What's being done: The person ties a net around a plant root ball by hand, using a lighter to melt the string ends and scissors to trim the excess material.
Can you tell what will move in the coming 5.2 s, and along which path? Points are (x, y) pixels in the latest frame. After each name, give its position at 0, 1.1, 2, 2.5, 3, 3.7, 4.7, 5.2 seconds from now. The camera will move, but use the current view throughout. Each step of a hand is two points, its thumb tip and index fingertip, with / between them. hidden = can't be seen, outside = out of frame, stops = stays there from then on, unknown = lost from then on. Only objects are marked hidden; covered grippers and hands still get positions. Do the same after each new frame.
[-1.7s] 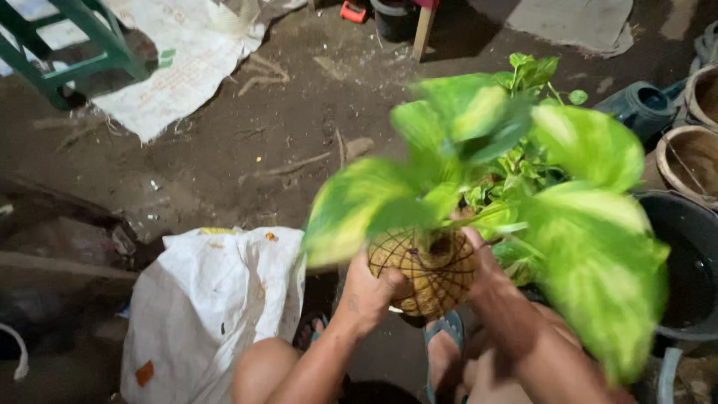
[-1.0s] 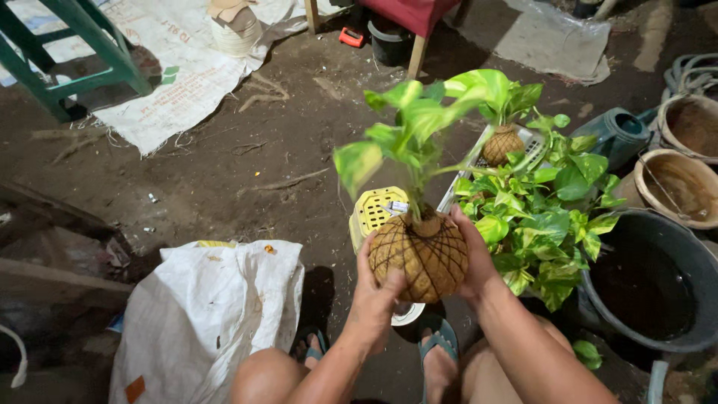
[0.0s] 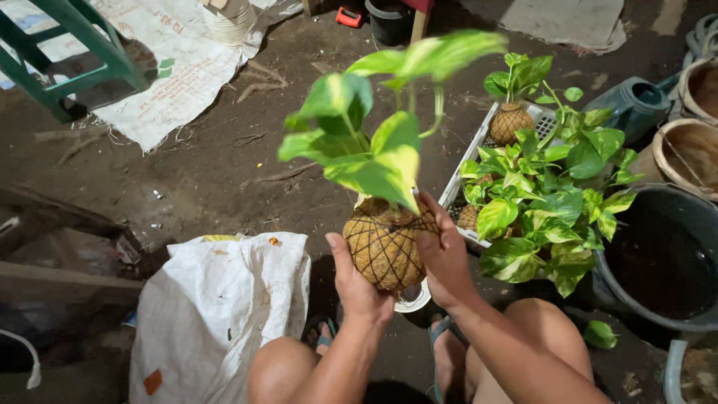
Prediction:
pothos root ball with dark string net: (389, 246) (403, 245) (389, 236) (396, 252) (401, 249) (398, 248) (404, 246) (407, 227)
left hand: (331, 239)/(375, 217) (335, 244)/(362, 215) (343, 246)/(343, 210) (324, 237)/(371, 209) (322, 222)/(366, 216) (343, 210)/(398, 210) (345, 219)/(386, 214) (373, 228)/(357, 205)
right hand: (416, 237)/(421, 199) (469, 219)/(436, 199) (396, 280)/(433, 206) (432, 273)/(432, 206) (446, 228)/(430, 201) (443, 228)/(422, 201) (458, 211)/(419, 203) (467, 200)/(425, 193)

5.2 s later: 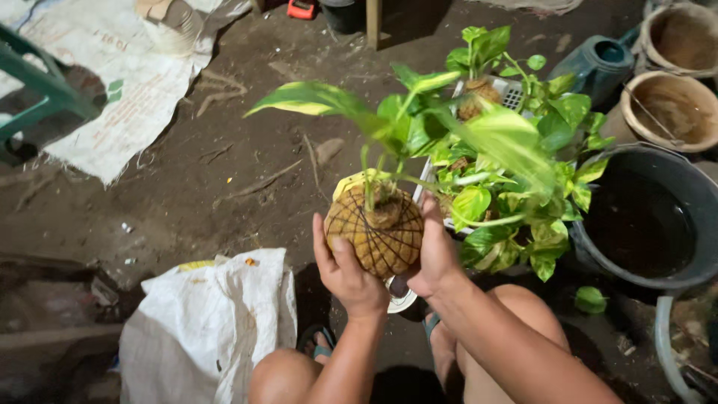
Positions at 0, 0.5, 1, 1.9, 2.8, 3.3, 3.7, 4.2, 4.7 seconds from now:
pothos root ball with dark string net: (375, 230) (389, 229) (390, 250) (376, 225) (343, 160) (437, 148) (454, 142) (480, 135) (480, 135)
left hand: (337, 239)/(321, 215) (299, 237)/(333, 211) (339, 220)/(354, 208) (320, 215)/(356, 202) (314, 162)/(331, 152) (414, 128)/(426, 133) (452, 133)/(423, 140) (436, 142)/(433, 145) (400, 145)/(401, 144)
right hand: (433, 193)/(390, 191) (427, 176)/(380, 194) (410, 188)/(379, 200) (420, 160)/(375, 179) (421, 162)/(440, 158) (488, 149)/(487, 152) (483, 142)/(490, 145) (459, 131)/(464, 137) (440, 255)/(448, 234)

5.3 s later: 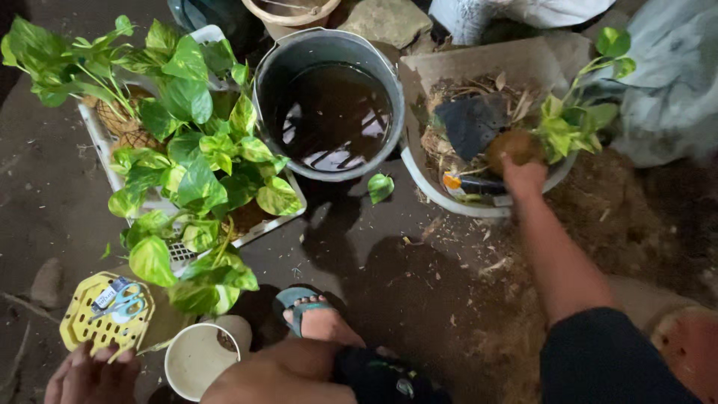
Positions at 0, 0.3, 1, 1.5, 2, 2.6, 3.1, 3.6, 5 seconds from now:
pothos root ball in plain coconut fiber: (515, 151) (509, 150) (546, 140) (472, 121) outside outside outside outside outside
left hand: (76, 348)/(85, 337) outside outside outside outside outside outside outside outside
right hand: (501, 152)/(528, 160) (497, 132)/(522, 155) (556, 110)/(582, 121) (530, 109)/(492, 84) outside outside outside outside outside

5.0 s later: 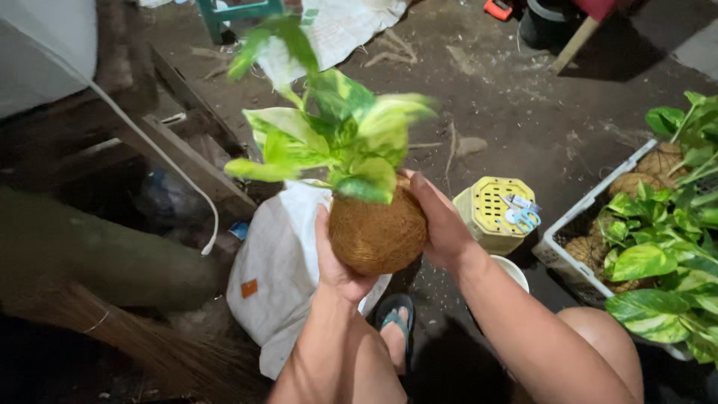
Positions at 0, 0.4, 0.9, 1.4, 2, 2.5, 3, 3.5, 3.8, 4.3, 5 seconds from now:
pothos root ball in plain coconut fiber: (378, 228) (397, 232) (402, 232) (407, 237) (419, 250) (403, 233) (409, 221) (416, 213) (421, 218) (425, 218) (327, 213)
left hand: (315, 208)/(361, 195) (340, 210)/(365, 196) (350, 210)/(388, 201) (378, 218)/(389, 202) (371, 216)/(407, 207) (354, 238)/(385, 205) (383, 255)/(365, 216) (412, 239)/(372, 208) (386, 218)/(396, 197) (414, 218)/(417, 195) (301, 238)/(328, 205)
right hand: (423, 179)/(391, 177) (433, 201)/(412, 189) (426, 214)/(429, 185) (442, 222)/(433, 190) (435, 223)/(424, 200) (424, 226)/(443, 189) (443, 225)/(466, 192) (474, 208)/(462, 183) (494, 192)/(477, 166) (436, 211)/(458, 168) (489, 266)/(484, 269)

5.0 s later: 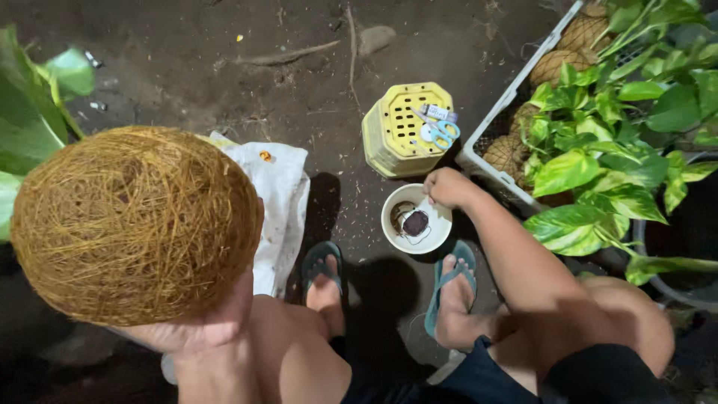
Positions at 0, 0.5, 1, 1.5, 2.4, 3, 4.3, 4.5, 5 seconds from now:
pothos root ball in plain coconut fiber: (137, 224) (155, 204) (183, 218) (207, 213) (305, 159) (322, 173) (327, 177) stops
small white thread spool: (430, 132) (430, 132) (425, 139) (430, 135) (446, 163) (422, 263) (423, 248) (423, 246) (415, 241)
left hand: (81, 295)/(138, 207) (132, 252)/(182, 201) (143, 238)/(190, 195) (147, 239)/(193, 197) (209, 181)/(276, 128) (224, 195)/(297, 142) (250, 209)/(294, 148) (257, 211)/(296, 150) (240, 198)/(295, 146)
right hand: (429, 187)/(424, 190) (431, 135)/(433, 132) (434, 143)/(424, 135) (438, 145)/(430, 130) (412, 174)/(429, 146) (394, 247)/(405, 235) (406, 236)/(414, 232) (401, 221)/(405, 222) (393, 259)/(408, 198)

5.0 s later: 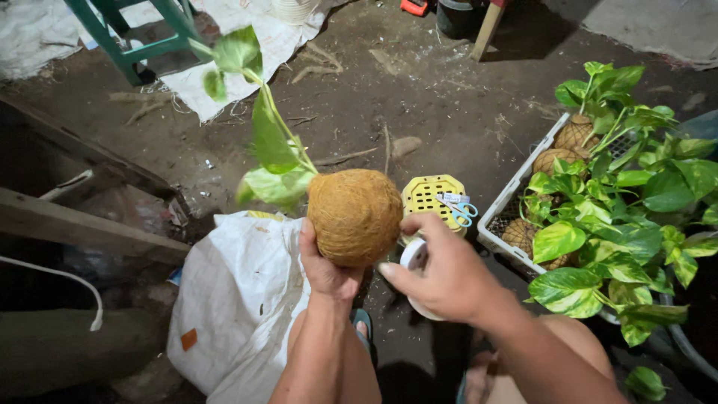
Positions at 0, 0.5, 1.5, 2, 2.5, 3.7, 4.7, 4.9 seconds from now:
pothos root ball in plain coconut fiber: (355, 217) (364, 223) (369, 229) (365, 226) (380, 231) (398, 231) (425, 210) (425, 211)
small white thread spool: (414, 254) (400, 263) (391, 259) (391, 266) hidden hidden (402, 241) (402, 242)
left hand: (301, 222)/(337, 196) (306, 218)/(358, 199) (311, 221)/(358, 204) (307, 219)/(356, 200) (352, 218)/(354, 199) (349, 248)/(353, 200) (420, 256)/(383, 225) (425, 257)/(385, 232)
right hand: (398, 263)/(409, 225) (405, 266)/(401, 188) (393, 263)/(405, 197) (396, 271)/(413, 189) (433, 219)/(410, 190) (445, 200)/(402, 190) (478, 185)/(424, 173) (474, 186)/(423, 175)

